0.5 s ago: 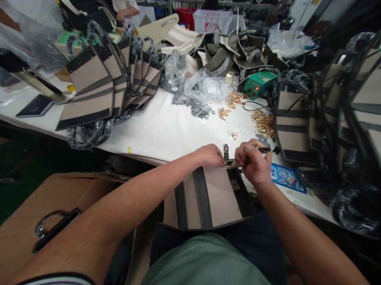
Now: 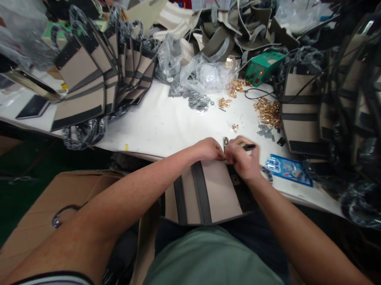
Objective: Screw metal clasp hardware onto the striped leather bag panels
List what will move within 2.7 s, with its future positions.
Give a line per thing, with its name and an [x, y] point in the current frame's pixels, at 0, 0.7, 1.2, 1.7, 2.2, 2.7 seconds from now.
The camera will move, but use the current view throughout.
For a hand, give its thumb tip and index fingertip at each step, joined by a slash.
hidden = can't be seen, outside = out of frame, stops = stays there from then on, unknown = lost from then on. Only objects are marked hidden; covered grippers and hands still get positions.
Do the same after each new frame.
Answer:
tape-wrapped hand tool: [253, 159] [259, 164] [259, 168] [259, 167] [258, 167] hidden
left hand: [227, 162]/[222, 162] [226, 161]/[222, 160] [239, 227]/[239, 193] [235, 224]/[239, 192] [235, 224]/[239, 190] [234, 220]/[238, 190]

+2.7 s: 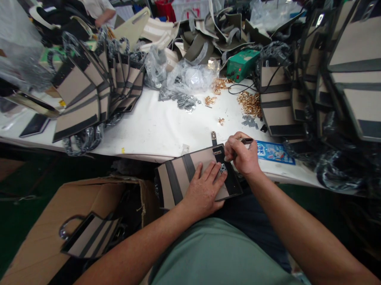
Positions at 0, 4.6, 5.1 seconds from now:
striped beige and black bag panel: [197, 177] [195, 166] [218, 185]
tape-wrapped hand tool: hidden [243, 191] [301, 209]
left hand: [225, 201]/[226, 174] [215, 184]/[226, 172] unknown

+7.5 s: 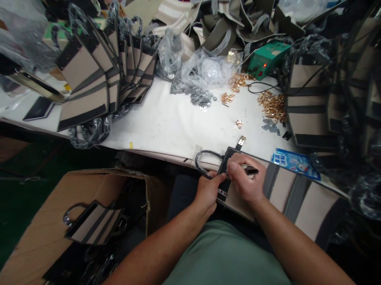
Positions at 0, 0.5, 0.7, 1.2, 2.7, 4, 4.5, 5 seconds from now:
striped beige and black bag panel: [280, 192] [279, 199] [278, 198] [279, 201] [285, 209] [282, 200] [281, 203] [273, 204]
tape-wrapped hand tool: [243, 171] [219, 163] [220, 164] [238, 177] [254, 163] [254, 181] [258, 179] [271, 149]
left hand: [228, 173]/[224, 178] [228, 177]/[223, 180] [228, 177]/[223, 180] [227, 178]/[222, 181] [233, 176]/[234, 156] stops
right hand: [232, 164]/[236, 176] [203, 155]/[215, 166] [205, 162]/[215, 171] [233, 162]/[238, 175] [242, 160]/[241, 157] [238, 175]/[236, 158] [237, 174]/[236, 161] [252, 142]/[253, 139]

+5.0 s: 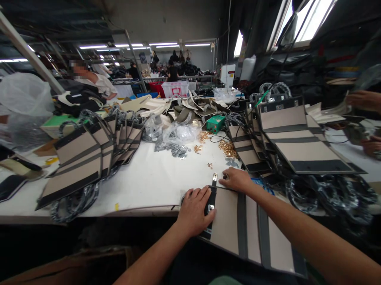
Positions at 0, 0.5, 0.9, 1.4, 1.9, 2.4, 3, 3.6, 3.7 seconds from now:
striped beige and black bag panel: [250, 226] [248, 221] [249, 221] [249, 219] [252, 226] [251, 228] [252, 225] [252, 214] [249, 212]
tape-wrapped hand tool: [235, 179] [239, 187] stops
small metal backing plate: hidden hidden hidden hidden [231, 159] [212, 188] [213, 189] hidden hidden
left hand: [214, 209]/[211, 191] [214, 210]/[212, 190] [214, 211]/[211, 190] [213, 211]/[212, 190] [215, 211]/[213, 190] [215, 210]/[212, 189] [213, 209]/[211, 189] [207, 192]/[211, 188] [207, 190]/[209, 187]
right hand: [222, 177]/[224, 174] [226, 160]/[229, 159] [229, 160]/[228, 160] [227, 156]/[227, 157] [232, 160]/[232, 161] [214, 191]/[211, 192] stops

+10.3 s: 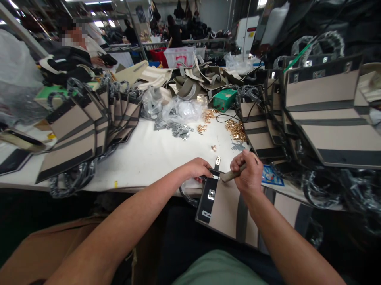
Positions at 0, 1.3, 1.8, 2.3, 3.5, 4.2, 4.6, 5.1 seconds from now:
tape-wrapped hand tool: [235, 172] [225, 169] [224, 165] [215, 166] [224, 165] [221, 170] [225, 166] [236, 155]
right hand: [244, 151]/[245, 163] [218, 158]/[219, 168] [225, 148]/[222, 164] [203, 161]/[211, 174] [221, 153]/[222, 169] [211, 160]/[215, 173] [214, 159]/[218, 172] [221, 149]/[228, 156]

